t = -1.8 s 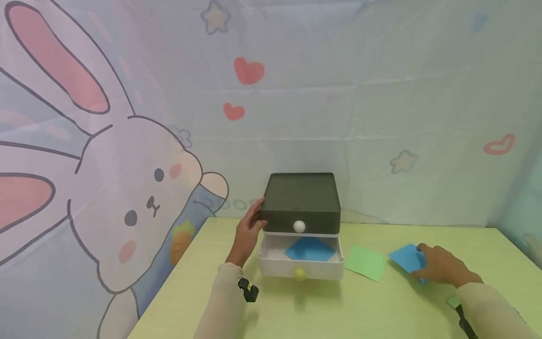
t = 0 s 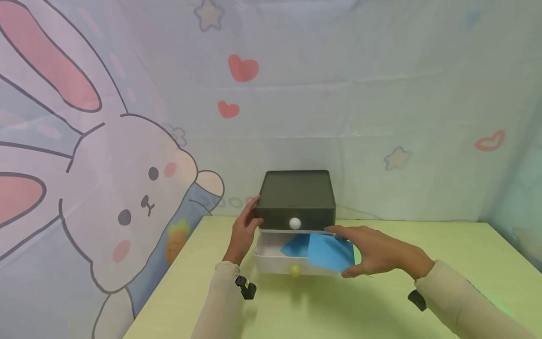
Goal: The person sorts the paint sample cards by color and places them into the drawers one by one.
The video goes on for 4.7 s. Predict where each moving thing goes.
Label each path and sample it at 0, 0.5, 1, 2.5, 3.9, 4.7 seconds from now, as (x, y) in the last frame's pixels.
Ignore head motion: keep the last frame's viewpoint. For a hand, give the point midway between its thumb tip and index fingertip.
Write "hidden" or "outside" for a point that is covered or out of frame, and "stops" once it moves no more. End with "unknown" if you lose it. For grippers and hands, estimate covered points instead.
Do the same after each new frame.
blue paint sample card: (330, 252) (314, 254) (309, 244) stops
right hand: (328, 247) (313, 248) (312, 242) (300, 268) (294, 264) (294, 252)

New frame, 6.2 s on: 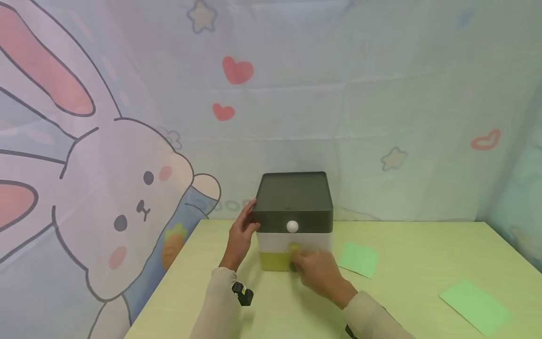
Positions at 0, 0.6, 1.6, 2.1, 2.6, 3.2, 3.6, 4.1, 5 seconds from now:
yellow-green drawer with gray knob: (287, 262) (290, 261) (294, 271) (296, 281) (295, 283) stops
right hand: (293, 257) (295, 260) (297, 273) (298, 288) (295, 293) (328, 271) (348, 257) (351, 256) (355, 270)

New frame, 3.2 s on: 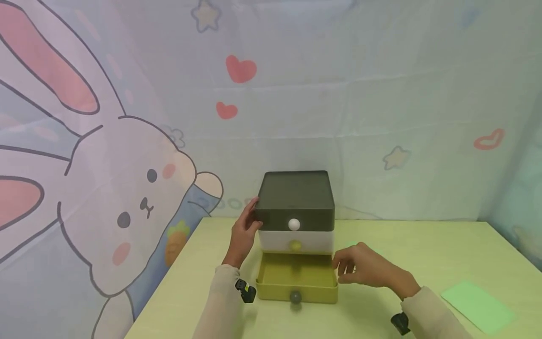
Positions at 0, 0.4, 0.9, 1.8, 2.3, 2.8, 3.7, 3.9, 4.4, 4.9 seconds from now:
green paint sample card: (352, 248) (352, 248) (356, 259) (357, 267) (362, 271) (341, 278) (303, 275) stops
right hand: (329, 270) (350, 256) (352, 255) (356, 269) (361, 274) (340, 279) (308, 274) (308, 274) (308, 269) (331, 264)

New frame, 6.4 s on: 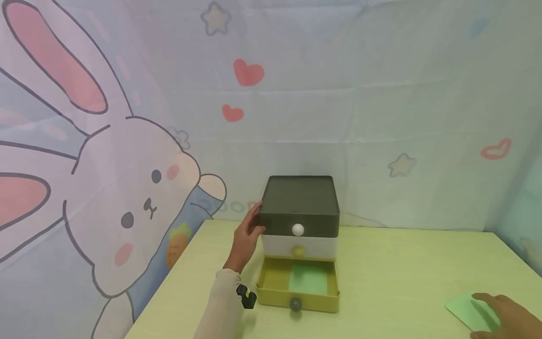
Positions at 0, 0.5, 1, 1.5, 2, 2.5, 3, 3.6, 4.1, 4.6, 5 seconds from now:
green paint sample card: hidden hidden hidden (412, 291) (364, 282) (327, 282) (309, 281) (306, 277) stops

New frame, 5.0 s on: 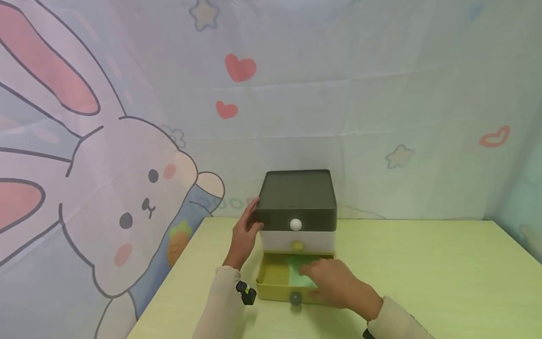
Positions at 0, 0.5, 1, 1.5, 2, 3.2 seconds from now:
yellow-green drawer with gray knob: (296, 283) (296, 283) (297, 282) (297, 283) (295, 279) (295, 262)
right hand: (302, 278) (297, 282) (298, 297) (296, 292) (295, 283) (296, 266)

